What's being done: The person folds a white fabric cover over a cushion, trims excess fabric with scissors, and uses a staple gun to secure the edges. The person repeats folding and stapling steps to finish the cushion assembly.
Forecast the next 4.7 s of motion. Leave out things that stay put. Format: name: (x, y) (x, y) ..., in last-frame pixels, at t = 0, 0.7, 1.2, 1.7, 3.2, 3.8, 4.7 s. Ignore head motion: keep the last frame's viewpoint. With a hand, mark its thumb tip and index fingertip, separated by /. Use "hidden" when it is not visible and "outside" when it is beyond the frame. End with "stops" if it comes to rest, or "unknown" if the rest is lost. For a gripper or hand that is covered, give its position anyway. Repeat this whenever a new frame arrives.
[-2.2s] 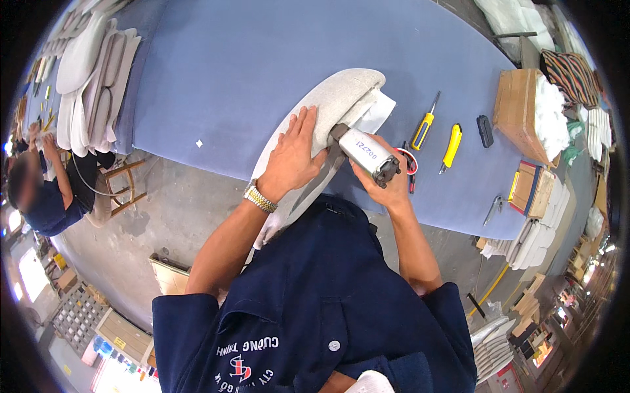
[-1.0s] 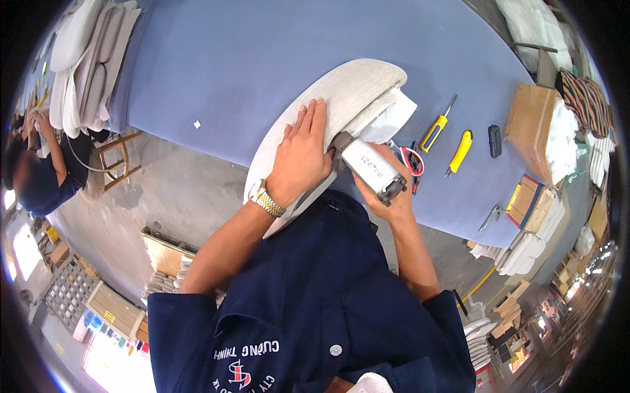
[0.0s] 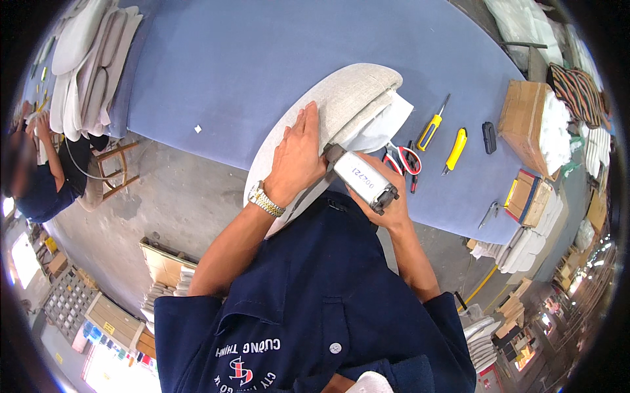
light grey fabric-covered cushion: (322, 128) (301, 151) (275, 209) (313, 137) (318, 133) (317, 137) (309, 141)
silver pneumatic staple gun: (362, 178) (346, 143) (368, 154) (365, 158) (357, 178) (360, 184) (359, 170)
left hand: (320, 154)/(310, 101) (370, 223)/(409, 194) (360, 294)/(400, 246) (308, 132)/(311, 106) (316, 165)/(299, 117) (314, 166)/(303, 116) (315, 171)/(295, 129)
right hand: (350, 187)/(354, 156) (347, 177)/(351, 151) (347, 176)/(354, 156) (348, 173)/(352, 146) (345, 186)/(345, 156) (343, 195)/(342, 166) (342, 186)/(343, 158)

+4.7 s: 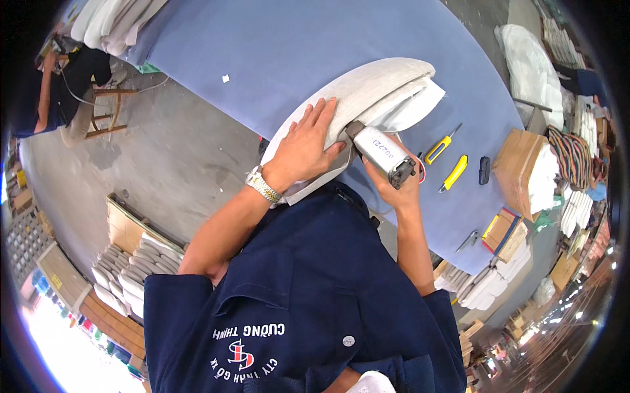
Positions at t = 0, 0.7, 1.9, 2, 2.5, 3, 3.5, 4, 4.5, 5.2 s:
light grey fabric-covered cushion: (343, 113) (347, 107) (345, 110) (345, 110) (343, 107) (328, 88) (343, 67) (353, 81) (354, 62) (346, 81)
silver pneumatic staple gun: (381, 153) (373, 165) (363, 179) (361, 179) (355, 179) (387, 172) (362, 143) stops
left hand: (340, 143)/(332, 99) (333, 145)/(327, 97) (326, 148)/(322, 99) (327, 149)/(325, 99) (322, 123)/(323, 76) (313, 90)/(320, 51) (332, 62)/(352, 30) (344, 74)/(364, 42) (341, 58)/(362, 31) (340, 65)/(358, 34)
right hand: (364, 163)/(372, 136) (359, 167)/(364, 142) (351, 186)/(356, 154) (351, 184)/(355, 153) (349, 190)/(359, 159) (371, 182)/(387, 157) (399, 152)/(401, 116) unknown

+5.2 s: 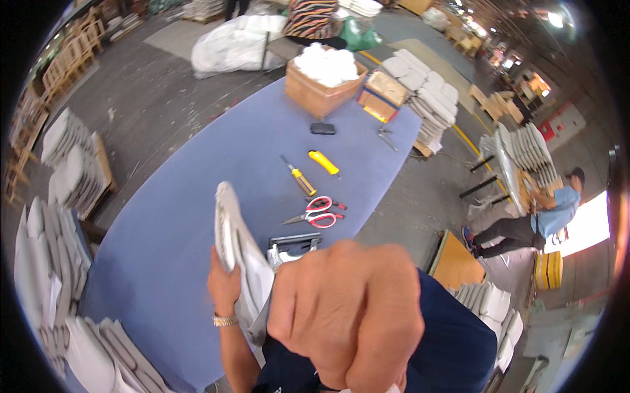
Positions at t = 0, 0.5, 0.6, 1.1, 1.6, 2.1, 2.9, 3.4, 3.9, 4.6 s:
light grey fabric-covered cushion: (244, 263) (241, 259) (244, 265) (240, 261) (231, 260) (243, 258) (250, 254) (245, 252) stops
silver pneumatic staple gun: (293, 249) (293, 249) (293, 249) (293, 249) (293, 249) (304, 240) (317, 230) (294, 270) (292, 274) (296, 281)
left hand: (232, 267)/(207, 248) (228, 242)/(214, 226) (242, 244)/(221, 226) (218, 250)/(219, 239) (223, 279)/(213, 264) (244, 282)/(217, 271) (258, 278)/(228, 269) (263, 285)/(231, 271) (262, 293)/(228, 273) (270, 292)/(231, 266)
right hand: outside/(341, 384) (234, 282)/(223, 273) (243, 274)/(237, 267) (237, 269)/(257, 271) (223, 271)/(238, 280) (254, 268)/(252, 262) (312, 250)/(311, 234) (287, 283)/(265, 264) (279, 285)/(259, 269) (281, 294)/(264, 275)

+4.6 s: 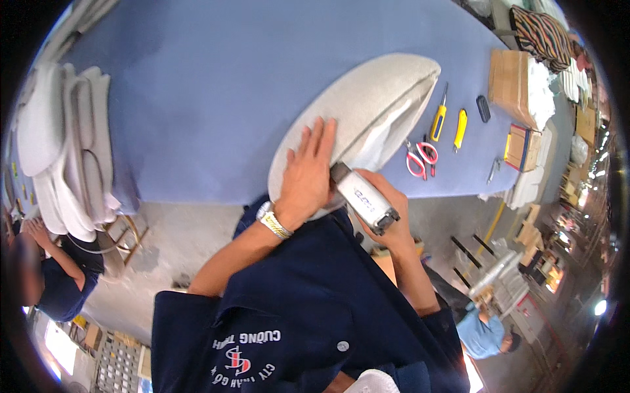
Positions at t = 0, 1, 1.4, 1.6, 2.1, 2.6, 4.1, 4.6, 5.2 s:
silver pneumatic staple gun: (364, 198) (363, 196) (359, 198) (362, 197) (363, 205) (359, 205) (350, 215) (349, 221) (341, 217)
left hand: (330, 180)/(329, 121) (330, 172)/(312, 126) (327, 171)/(307, 128) (327, 173)/(306, 130) (322, 180)/(305, 131) (320, 182)/(308, 133) (315, 193)/(297, 141) (311, 193)/(300, 140) (309, 198)/(294, 139)
right hand: (353, 206)/(357, 172) (348, 196)/(354, 167) (346, 199)/(355, 167) (352, 205)/(358, 169) (352, 208)/(356, 173) (347, 209)/(354, 176) (342, 216)/(344, 184) (340, 224)/(343, 191) (332, 220)/(335, 188)

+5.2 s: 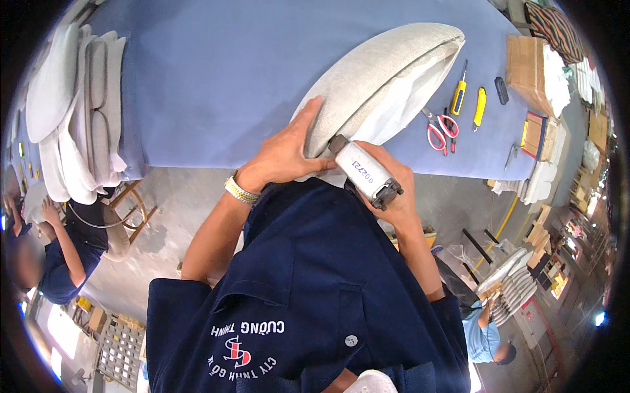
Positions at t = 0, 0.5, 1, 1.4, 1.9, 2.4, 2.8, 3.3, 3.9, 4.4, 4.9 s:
light grey fabric-covered cushion: (379, 88) (375, 87) (375, 89) (376, 89) (375, 91) (376, 90) (376, 91) (377, 92) (376, 101) (359, 96) (354, 100)
silver pneumatic staple gun: (365, 172) (359, 183) (356, 180) (354, 186) (352, 180) (347, 187) (345, 188) (356, 194) (462, 168) (474, 141) (484, 135)
left hand: (329, 159)/(314, 97) (323, 160)/(307, 105) (320, 161)/(306, 105) (315, 162)/(306, 107) (315, 171)/(307, 110) (313, 166)/(306, 115) (310, 171)/(310, 119) (322, 172)/(321, 124) (345, 186)/(339, 142) (342, 166)/(322, 145) (317, 165)/(315, 162)
right hand: (353, 180)/(357, 145) (349, 188)/(354, 154) (345, 187)/(349, 150) (346, 194)/(348, 157) (343, 185)/(345, 151) (339, 188)/(341, 154) (337, 194)/(337, 155) (352, 196)/(353, 163) (449, 173)/(460, 157) (469, 123)/(479, 116) (408, 44)/(411, 40)

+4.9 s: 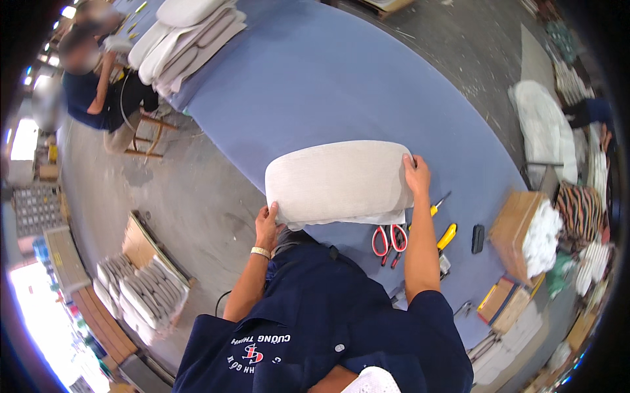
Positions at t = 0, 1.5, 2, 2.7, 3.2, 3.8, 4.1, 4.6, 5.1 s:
light grey fabric-covered cushion: (340, 183) (309, 165) (309, 165) (308, 159) (303, 149) (328, 136) (278, 167) (303, 154) (315, 149)
left hand: (275, 202)/(277, 204) (297, 159)/(291, 136) (297, 161)/(294, 140) (284, 186)/(278, 178) (281, 159)/(279, 159) (321, 221)/(351, 190) (210, 110)/(172, 81) (311, 177)/(291, 142) (320, 172)/(308, 134)
right hand: (406, 158)/(413, 159) (360, 106)/(388, 87) (304, 72)/(319, 48) (361, 159)/(372, 160) (339, 143)/(345, 143) (344, 144)/(324, 145) (314, 156)/(304, 156) (319, 163)/(329, 157) (330, 182)/(331, 174)

